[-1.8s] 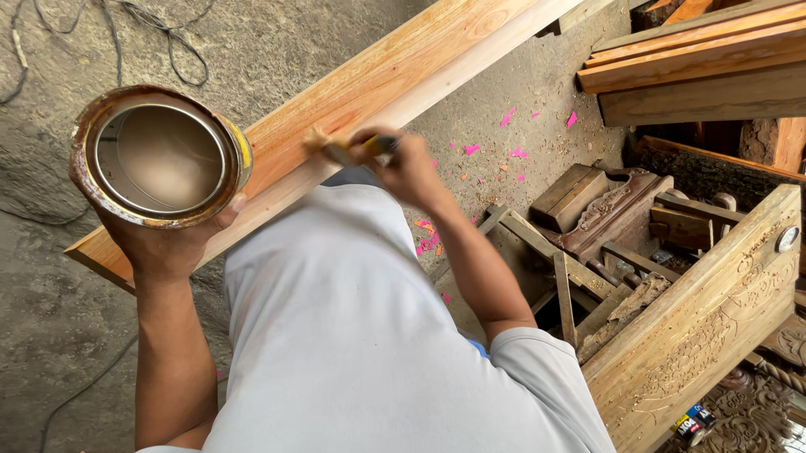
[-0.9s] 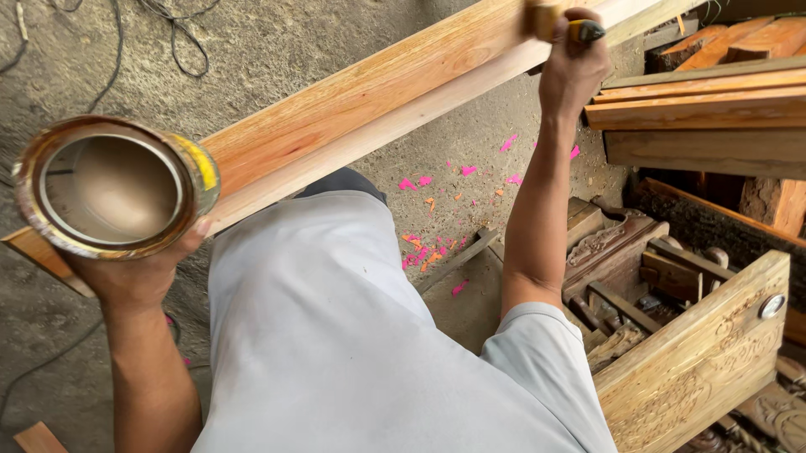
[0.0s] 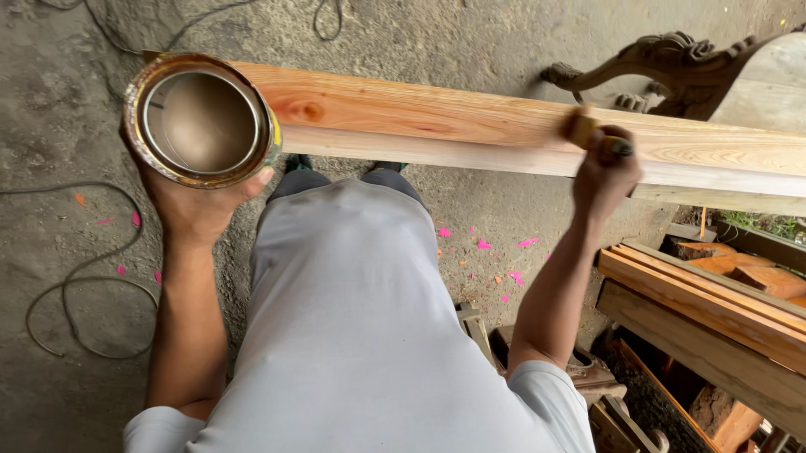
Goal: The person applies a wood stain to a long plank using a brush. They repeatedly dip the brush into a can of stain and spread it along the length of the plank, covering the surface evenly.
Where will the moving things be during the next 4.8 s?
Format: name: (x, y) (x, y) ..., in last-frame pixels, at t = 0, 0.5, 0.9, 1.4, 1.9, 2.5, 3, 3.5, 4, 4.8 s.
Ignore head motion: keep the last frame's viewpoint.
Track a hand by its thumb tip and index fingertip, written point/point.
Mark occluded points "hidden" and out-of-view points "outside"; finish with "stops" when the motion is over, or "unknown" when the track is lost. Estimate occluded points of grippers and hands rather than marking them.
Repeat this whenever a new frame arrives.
green and yellow stain can: (203, 121) (92, 239) (66, 271) (72, 226) (125, 223) (172, 224) (237, 237) (242, 236) (230, 209) (155, 208)
yellow-handled paintbrush: (596, 136) (244, 162) (191, 188) (424, 191) (327, 178) (410, 250) (216, 273) (236, 263) (356, 226) (545, 186)
left hand: (269, 166)/(196, 105) (155, 266)/(81, 220) (129, 293)/(41, 259) (148, 264)/(48, 214) (195, 261)/(119, 198) (218, 260)/(142, 195) (265, 268)/(186, 204) (270, 262)/(182, 206) (267, 246)/(201, 182) (216, 251)/(145, 192)
right hand: (600, 130)/(599, 132) (247, 177)/(240, 162) (205, 224)/(183, 207) (424, 217)/(412, 207) (345, 215)/(328, 196) (414, 257)/(425, 241) (207, 273)/(205, 261) (226, 263)/(224, 250) (369, 226)/(373, 215) (548, 201)/(555, 196)

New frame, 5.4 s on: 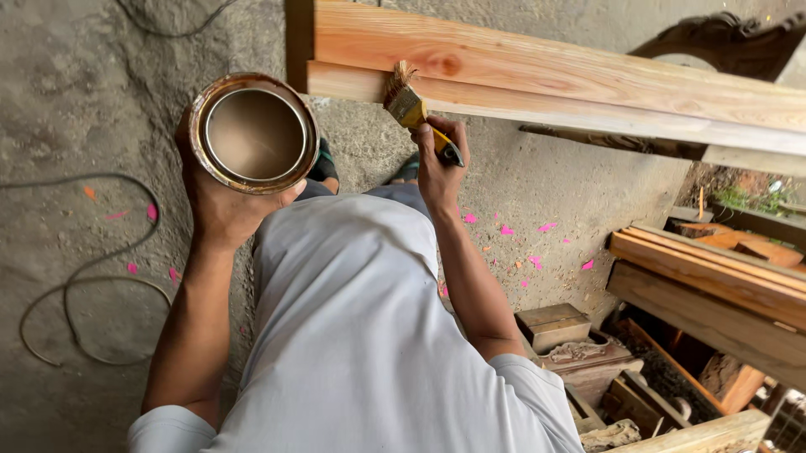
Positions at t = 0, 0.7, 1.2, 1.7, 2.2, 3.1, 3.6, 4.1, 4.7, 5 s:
green and yellow stain can: (254, 132) (141, 145) (127, 121) (187, 96) (281, 62) (524, 51) (630, 54) (675, 42) (692, 27) (560, 18)
yellow-handled paintbrush: (418, 117) (317, 108) (432, 124) (373, 127) (492, 122) (708, 186) (725, 227) (742, 252) (730, 250) (740, 177)
left hand: (306, 179)/(264, 118) (204, 189)/(132, 129) (192, 181)/(127, 106) (240, 155)/(176, 72) (319, 124)/(267, 32) (533, 116)/(518, 36) (622, 112)/(628, 36) (660, 97)/(673, 19) (687, 60)/(677, 27) (571, 75)/(543, 20)
right hand: (426, 125)/(429, 120) (323, 113)/(329, 102) (429, 119)/(431, 113) (392, 142)/(397, 133) (503, 122)/(510, 126) (718, 193)/(711, 193) (739, 237)/(729, 236) (751, 261)/(742, 262) (740, 256)/(731, 254) (757, 186)/(746, 183)

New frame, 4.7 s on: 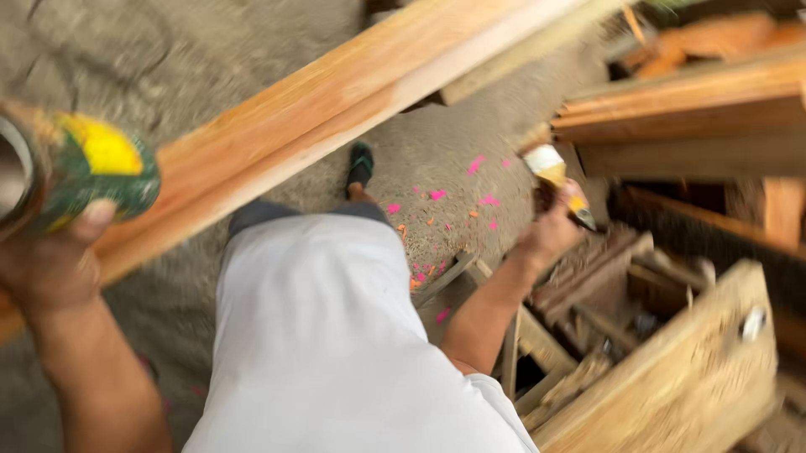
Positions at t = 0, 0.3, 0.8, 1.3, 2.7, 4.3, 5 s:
green and yellow stain can: (66, 170) outside outside outside outside outside outside
yellow-handled paintbrush: (557, 180) (479, 114) (331, 153) (196, 288) (148, 302) (331, 240) (351, 201)
left hand: (103, 214)/(60, 178) outside outside outside outside outside outside
right hand: (567, 185)/(565, 180) (496, 120)/(496, 112) (330, 154)/(338, 150) (191, 289)/(197, 279) (147, 308)/(159, 297) (349, 258)/(350, 235) (355, 215)/(363, 199)

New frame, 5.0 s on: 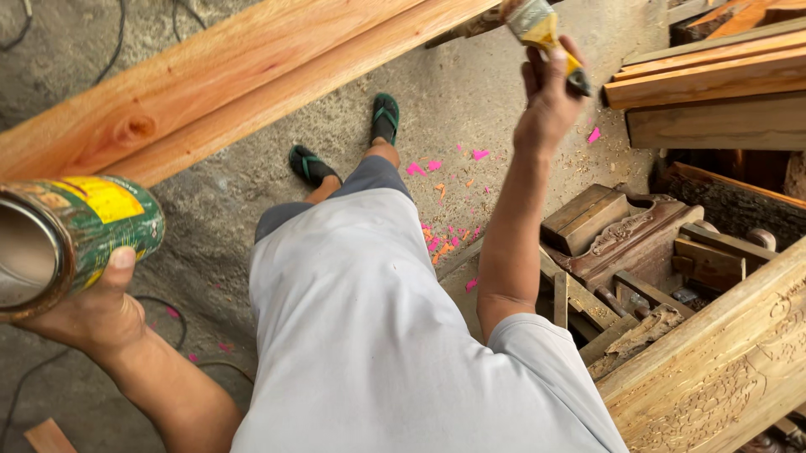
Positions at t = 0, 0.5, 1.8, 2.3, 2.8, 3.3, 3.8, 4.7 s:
green and yellow stain can: (73, 243) (300, 64) outside outside outside outside outside outside
yellow-handled paintbrush: (547, 40) (560, 19) outside outside outside outside outside outside
left hand: (121, 249)/(8, 229) (372, 96)/(244, 19) outside outside outside outside outside outside
right hand: (554, 54)/(558, 39) (577, 22)/(568, 12) outside outside outside outside outside outside

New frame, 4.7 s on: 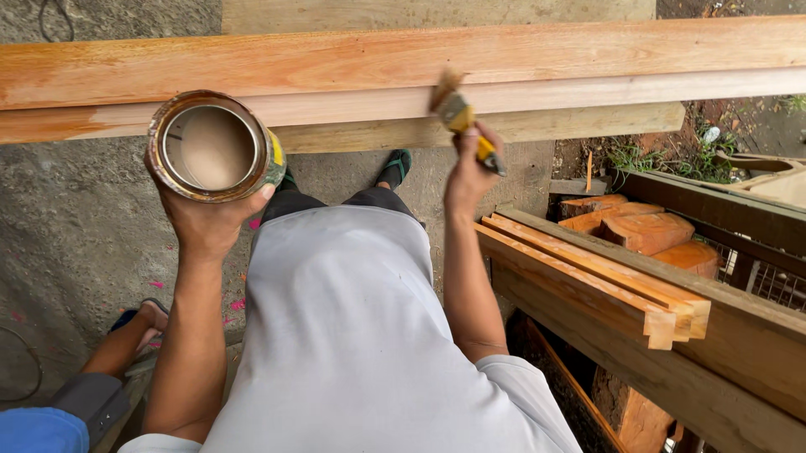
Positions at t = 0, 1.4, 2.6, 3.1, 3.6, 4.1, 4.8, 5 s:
green and yellow stain can: (214, 146) outside outside outside (50, 210) (157, 182) (258, 142) (275, 130)
yellow-handled paintbrush: (463, 122) (96, 148) (166, 159) (272, 128) (335, 147) (358, 154) (589, 157) (529, 154)
left hand: (270, 187)/(197, 137) (50, 277)/outside (43, 272)/outside (55, 254)/outside (114, 245)/(28, 192) (211, 222)/(141, 164) (304, 189)/(248, 122) (324, 181)/(267, 110)
right hand: (469, 137)/(472, 129) (105, 155)/(117, 150) (169, 167)/(162, 155) (267, 125)/(274, 123) (343, 154)/(347, 148) (377, 165)/(382, 157) (582, 149)/(586, 147) (517, 166)/(530, 150)

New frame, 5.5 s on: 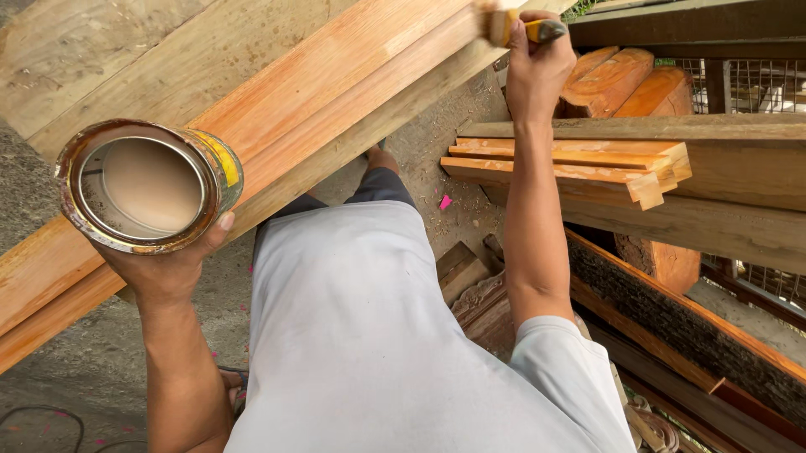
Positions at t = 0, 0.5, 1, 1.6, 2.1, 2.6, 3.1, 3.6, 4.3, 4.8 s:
green and yellow stain can: (149, 186) (216, 170) (220, 156) (219, 135) (315, 94) (338, 103) (333, 110) (316, 108) (409, 58) (444, 49)
yellow-handled paintbrush: (516, 28) (479, 33) (371, 112) (367, 85) (403, 87) (376, 91) (423, 92) (493, 66) (474, 62) outside
left hand: (228, 218)/(117, 175) (286, 183)/(191, 147) (295, 178)/(195, 140) (290, 161)/(185, 124) (347, 139)/(253, 68) (364, 149)/(276, 69) (359, 153)/(271, 80) (363, 149)/(267, 85) (458, 102)/(385, 46) (485, 94)/(430, 28)
right hand: (504, 16)/(508, 16) (484, 24)/(480, 22) (395, 112)/(394, 105) (383, 93)/(386, 75) (405, 90)/(407, 68) (369, 101)/(361, 76) (424, 95)/(427, 76) (515, 56)/(508, 52) (497, 57)/(494, 55) outside

